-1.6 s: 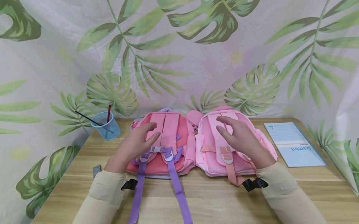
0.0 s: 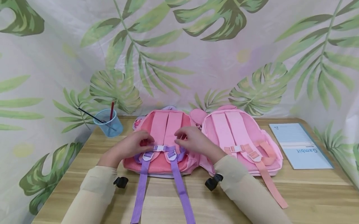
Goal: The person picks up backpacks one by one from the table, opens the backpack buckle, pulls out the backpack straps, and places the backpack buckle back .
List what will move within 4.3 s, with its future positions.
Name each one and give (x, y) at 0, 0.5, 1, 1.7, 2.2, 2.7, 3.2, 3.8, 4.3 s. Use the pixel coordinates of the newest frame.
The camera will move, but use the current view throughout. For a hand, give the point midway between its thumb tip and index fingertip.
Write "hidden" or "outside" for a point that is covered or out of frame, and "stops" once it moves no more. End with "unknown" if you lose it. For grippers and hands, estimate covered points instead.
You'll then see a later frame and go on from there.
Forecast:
right hand: (169, 138) (159, 145) (157, 149) (157, 149) (158, 148) (158, 145) (159, 142) (163, 145) (163, 146)

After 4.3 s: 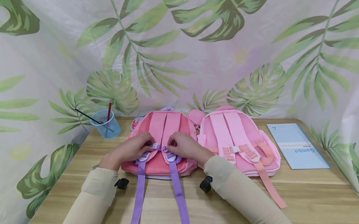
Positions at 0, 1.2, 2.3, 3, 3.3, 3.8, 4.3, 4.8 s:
left hand: (148, 147) (142, 141) (142, 138) stops
right hand: (161, 147) (151, 145) (150, 135) (148, 136) (145, 137) (143, 138) (150, 136) (147, 135)

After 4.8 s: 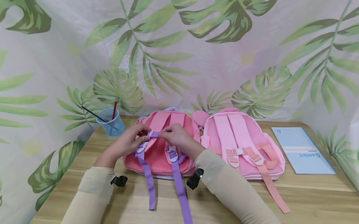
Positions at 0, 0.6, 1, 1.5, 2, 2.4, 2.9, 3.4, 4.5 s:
left hand: (145, 136) (145, 137) (145, 137) (145, 137) (146, 138) (147, 138) (147, 140) (147, 140) (148, 144)

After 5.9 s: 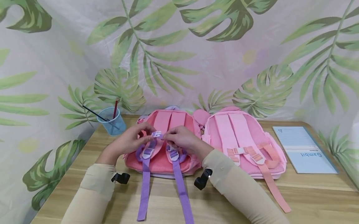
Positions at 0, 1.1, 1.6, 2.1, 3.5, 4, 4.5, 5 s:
left hand: (149, 136) (147, 137) (148, 137) (148, 137) (150, 144) (151, 145) (152, 147) (151, 141)

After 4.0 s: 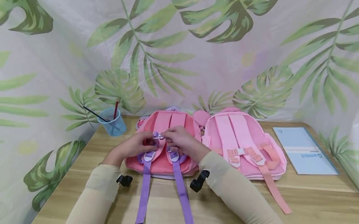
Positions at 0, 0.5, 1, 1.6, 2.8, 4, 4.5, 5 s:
left hand: (151, 146) (153, 148) (151, 141) (152, 135) (151, 136) (152, 136) (153, 136) (152, 145)

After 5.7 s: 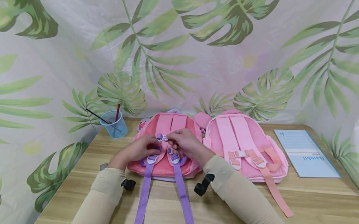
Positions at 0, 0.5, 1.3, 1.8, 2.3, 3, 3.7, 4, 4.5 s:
left hand: (155, 150) (155, 151) (153, 141) (155, 134) stops

